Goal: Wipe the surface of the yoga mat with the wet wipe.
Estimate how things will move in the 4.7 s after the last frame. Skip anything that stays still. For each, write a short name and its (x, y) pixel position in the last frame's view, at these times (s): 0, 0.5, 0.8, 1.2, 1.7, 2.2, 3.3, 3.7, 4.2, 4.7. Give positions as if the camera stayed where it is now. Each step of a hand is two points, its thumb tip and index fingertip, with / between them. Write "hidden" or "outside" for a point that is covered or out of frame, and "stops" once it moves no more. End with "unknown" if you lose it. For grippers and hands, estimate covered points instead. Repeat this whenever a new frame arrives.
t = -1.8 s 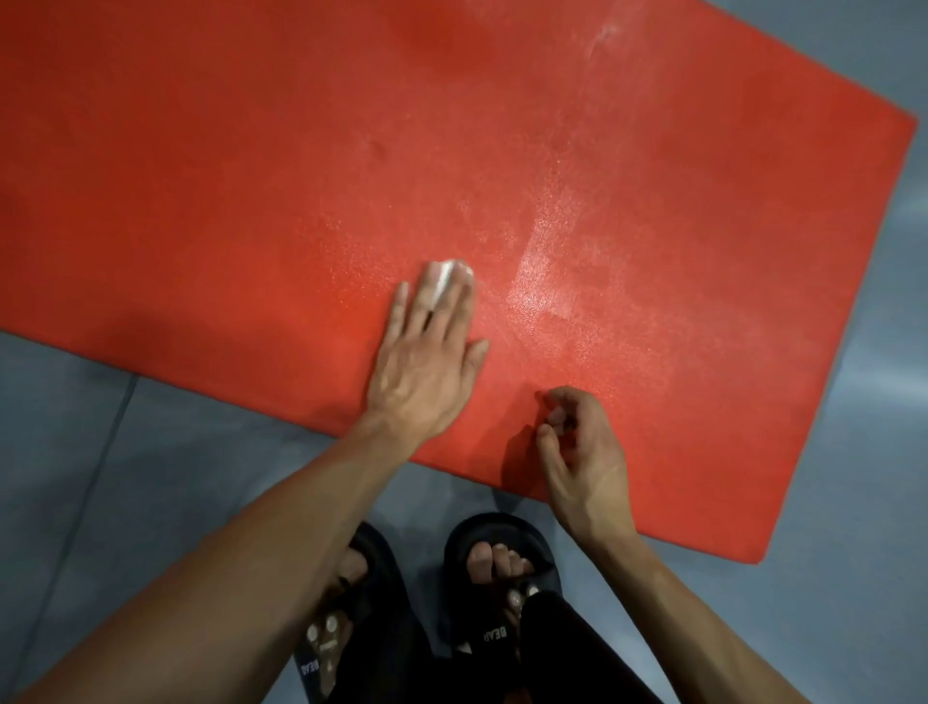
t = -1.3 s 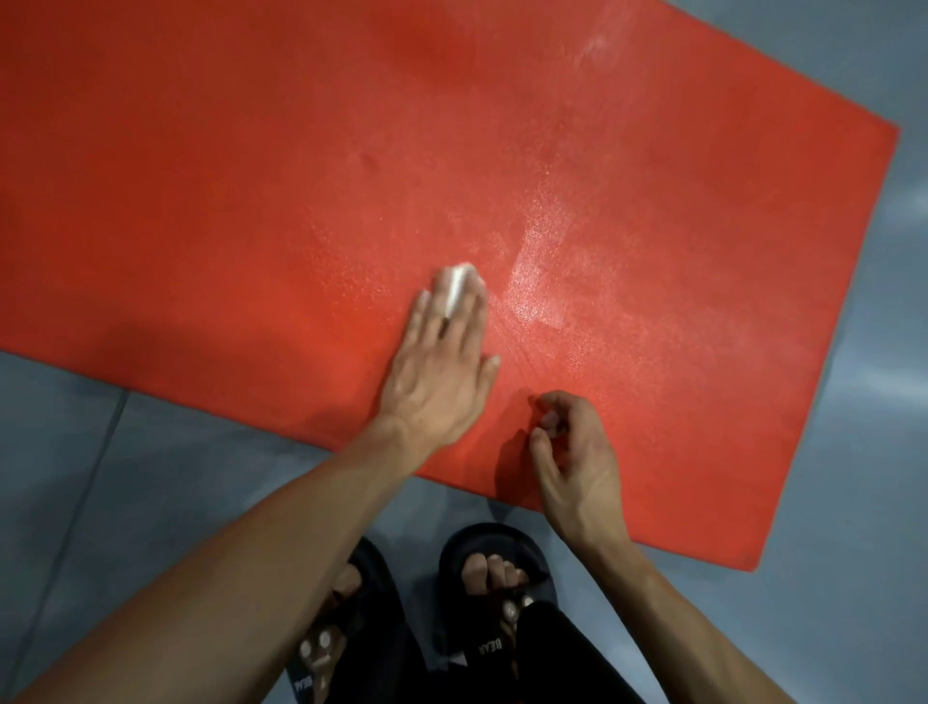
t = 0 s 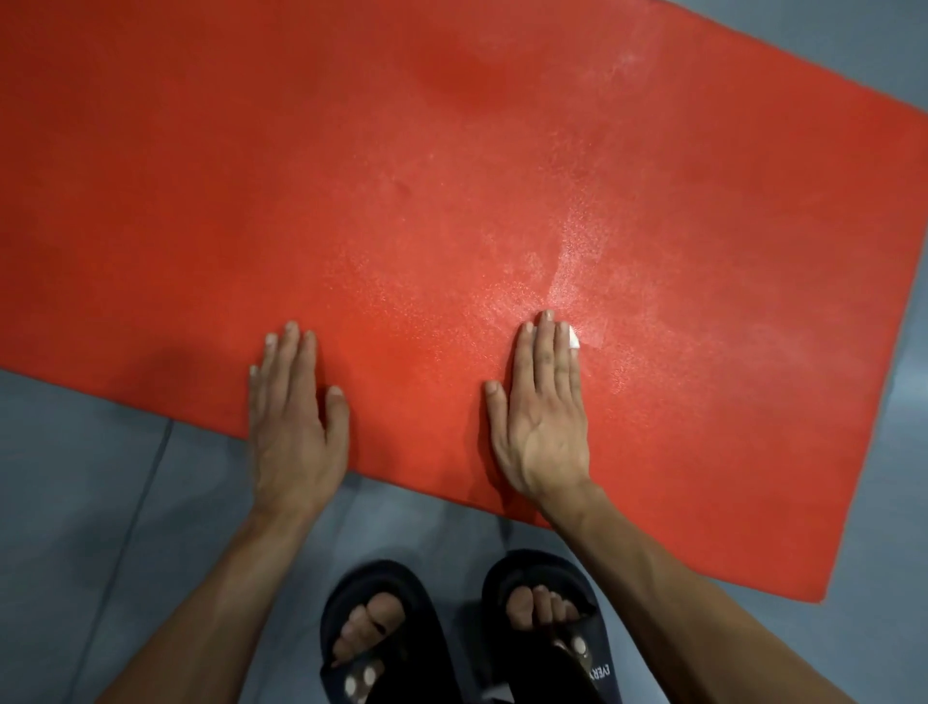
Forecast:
white wet wipe: (568, 338) (577, 307) (624, 304) (609, 283) (632, 259) (591, 197) (657, 144) (643, 128) (586, 66) (648, 84)
left hand: (325, 389)/(299, 334) (325, 335)/(311, 280) (342, 282)/(337, 228) (371, 189)/(367, 133) (373, 177)/(363, 114) stops
right hand: (498, 378)/(537, 327) (502, 341)/(544, 293) (553, 328)/(594, 285) (537, 308)/(578, 264) (563, 274)/(609, 243) (509, 217)/(559, 183) (587, 138)/(641, 121) (571, 119)/(626, 102) (514, 75)/(562, 43) (579, 78)/(633, 48)

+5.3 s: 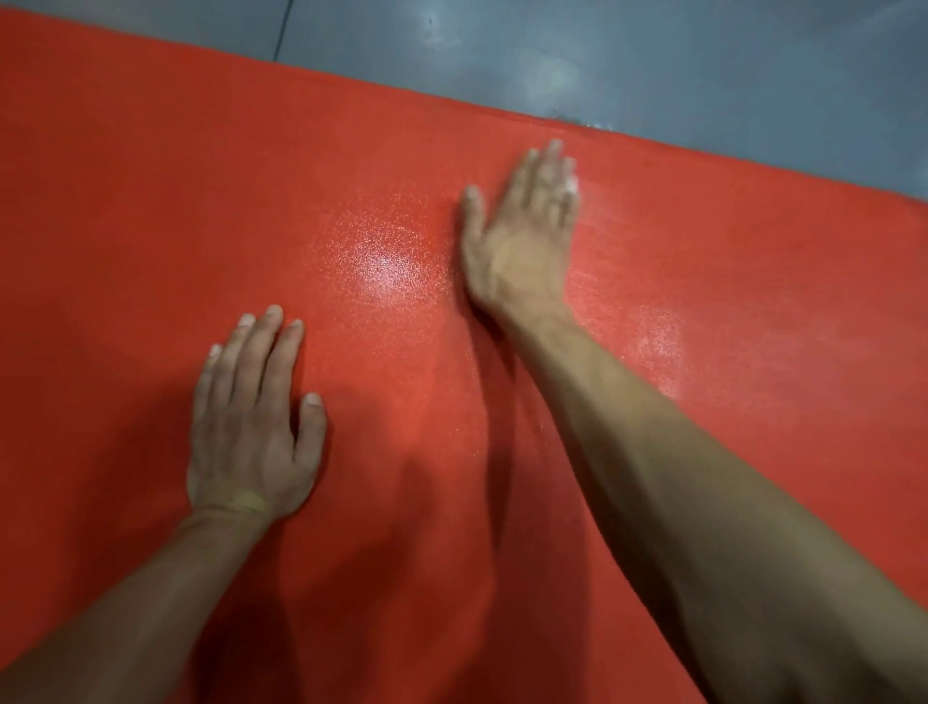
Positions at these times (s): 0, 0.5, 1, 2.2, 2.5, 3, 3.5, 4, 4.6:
white wet wipe: (568, 184) (549, 142) hidden (512, 122) (524, 130) (543, 144) (428, 148) (407, 169) (519, 186)
right hand: (479, 190)/(543, 157) (473, 153)/(521, 109) (539, 139)/(586, 115) (419, 122)/(480, 91) (402, 159)/(447, 107) (465, 168)/(526, 133) (350, 181)/(411, 136) (344, 217)/(395, 159) (455, 225)/(511, 180)

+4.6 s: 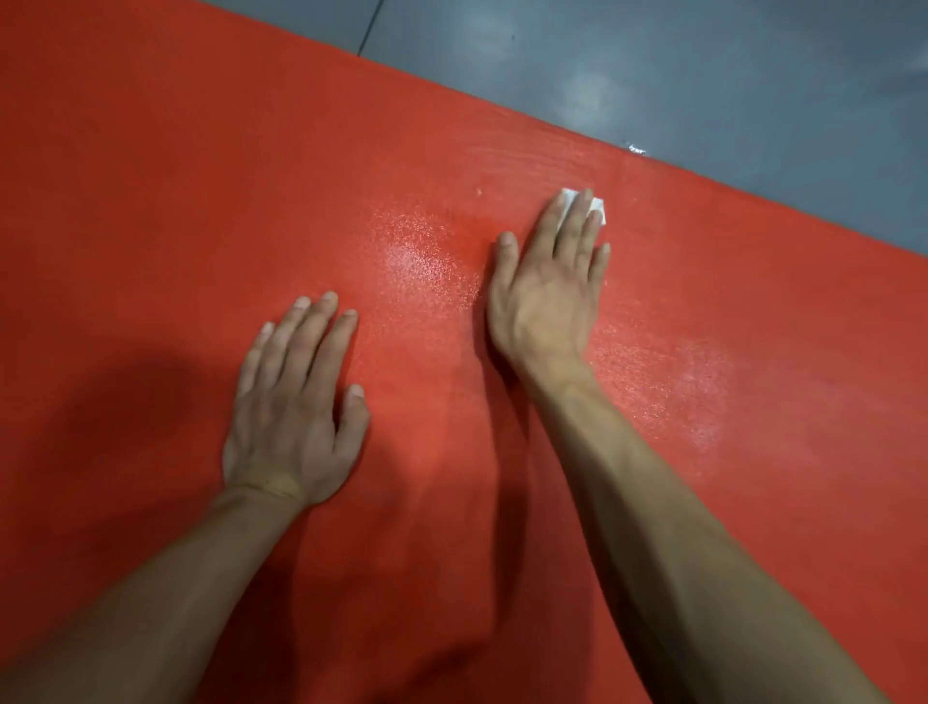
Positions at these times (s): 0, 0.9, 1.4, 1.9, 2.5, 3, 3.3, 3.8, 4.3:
white wet wipe: (583, 209) (536, 231) (438, 257) (448, 282) (508, 282) (427, 323) (419, 355) (419, 355) (462, 352)
left hand: (350, 382)/(338, 308) (349, 383)/(338, 309) (350, 381)/(339, 310) (350, 382)/(340, 309) (352, 383)/(341, 309) (350, 382)/(338, 308) (352, 382)/(341, 306) (403, 399)/(400, 319) (503, 422)/(477, 342)
right hand: (519, 239)/(579, 202) (463, 270)/(528, 230) (372, 326)/(427, 265) (403, 362)/(443, 292) (445, 342)/(492, 288) (389, 409)/(419, 341) (476, 490)/(473, 418) (508, 525)/(525, 448) (507, 524)/(523, 445)

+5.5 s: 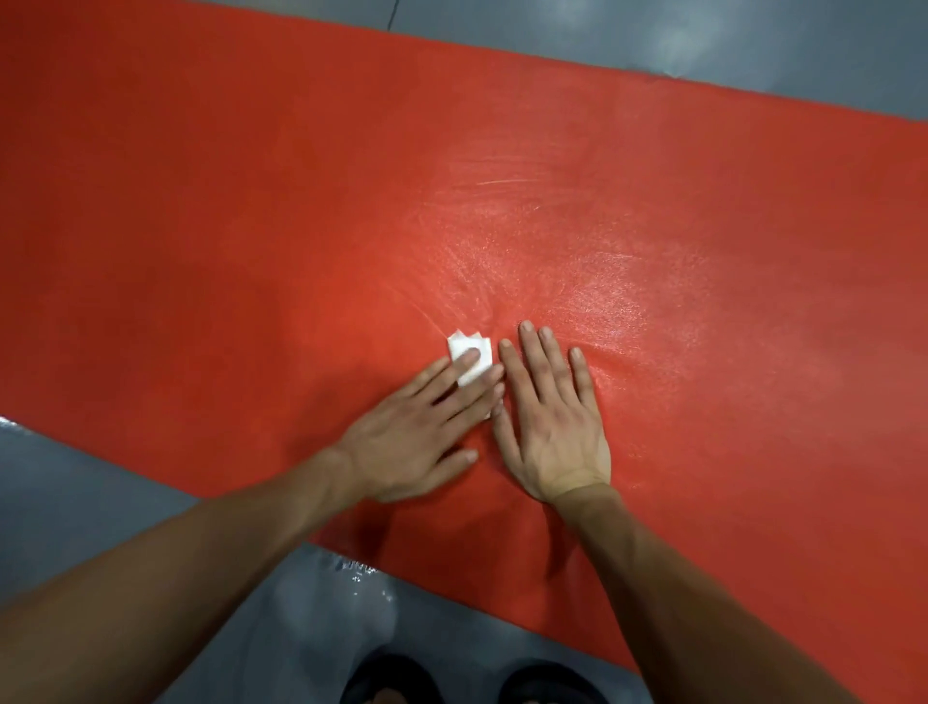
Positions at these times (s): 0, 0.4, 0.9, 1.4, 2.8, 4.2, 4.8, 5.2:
white wet wipe: (473, 363) (472, 364) (496, 373) (382, 313) (477, 439) (336, 457) (372, 540) (517, 651)
left hand: (473, 442)/(495, 379) (471, 442)/(493, 379) (489, 411)/(486, 348) (355, 342)/(376, 291) (471, 479)/(488, 421) (354, 491)/(339, 436) (397, 576)/(374, 525) (502, 668)/(522, 636)
right hand: (503, 398)/(516, 340) (509, 398)/(517, 340) (510, 398)/(519, 338) (512, 403)/(520, 338) (525, 443)/(539, 378) (518, 470)/(529, 402) (473, 484)/(484, 415) (473, 493)/(473, 436)

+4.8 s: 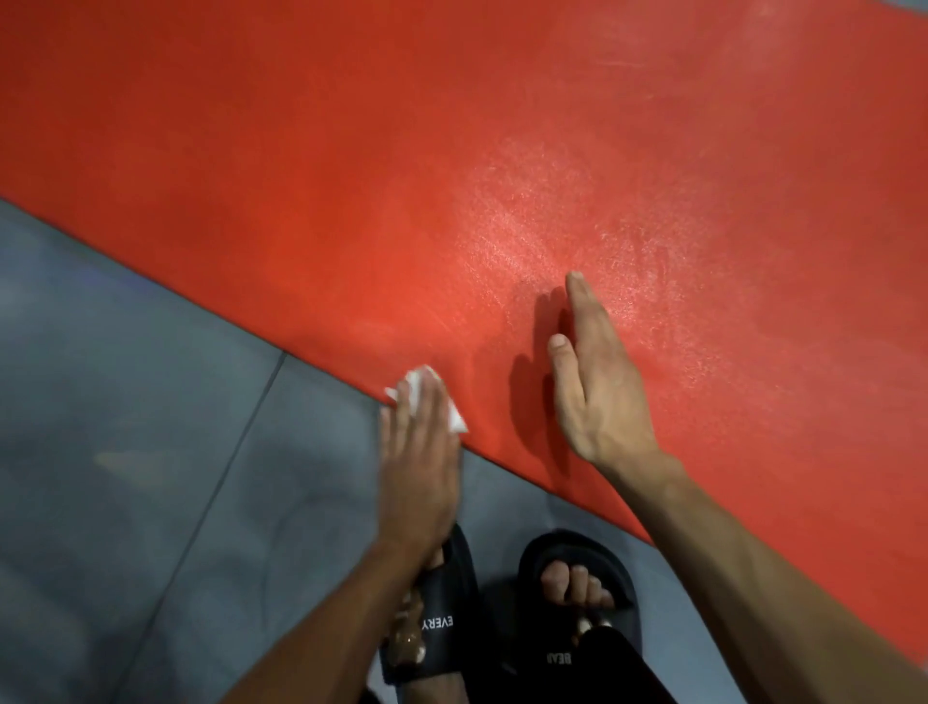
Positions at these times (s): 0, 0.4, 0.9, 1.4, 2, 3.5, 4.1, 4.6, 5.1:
white wet wipe: (428, 401) (563, 506) (349, 412) (375, 439) (409, 434) (431, 355) (456, 366) (487, 376) (528, 445)
left hand: (451, 434)/(436, 383) (556, 507)/(569, 493) (366, 412)/(364, 373) (372, 453)/(392, 430) (388, 412)/(419, 412) (436, 419)/(440, 401) (391, 353)/(441, 359) (454, 381)/(463, 367) (531, 455)/(509, 414)
right hand: (562, 332)/(578, 276) (564, 337)/(560, 298) (362, 426)/(374, 408) (396, 415)/(418, 444) (393, 413)/(404, 391) (403, 378)/(433, 372) (463, 370)/(439, 353) (509, 376)/(492, 366) (540, 433)/(552, 395)

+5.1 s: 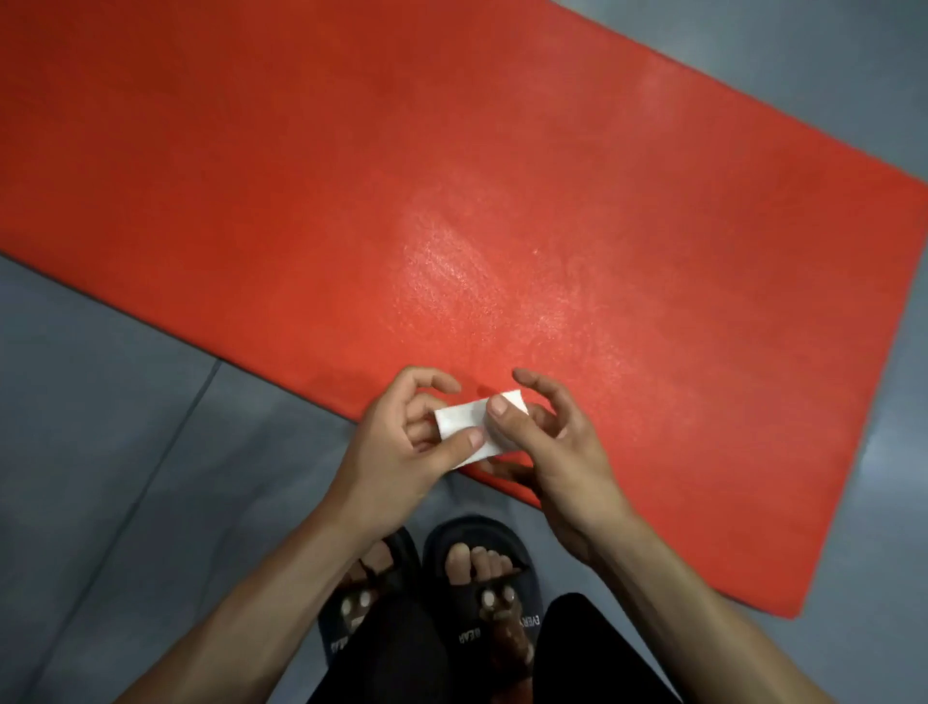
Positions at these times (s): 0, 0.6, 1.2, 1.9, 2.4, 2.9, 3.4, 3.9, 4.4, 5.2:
white wet wipe: (480, 427) (485, 426) (535, 344) (486, 275) (526, 190) (476, 138) (379, 215) (319, 356) (333, 457) (439, 393)
left hand: (483, 435)/(462, 399) (454, 453)/(448, 445) (360, 449)/(363, 430) (347, 423)/(343, 405) (339, 404)/(345, 388) (325, 404)/(329, 384) (320, 388)/(320, 374) (257, 393)/(258, 370) (235, 395)/(233, 374) (92, 379)/(90, 356)
right hand: (492, 412)/(499, 384) (489, 429)/(480, 429) (536, 351)/(544, 349) (488, 273)/(505, 281) (513, 185)/(538, 191) (463, 130)/(489, 137) (371, 221)/(389, 217) (325, 362)/(327, 352) (339, 455)/(319, 449) (447, 391)/(440, 393)

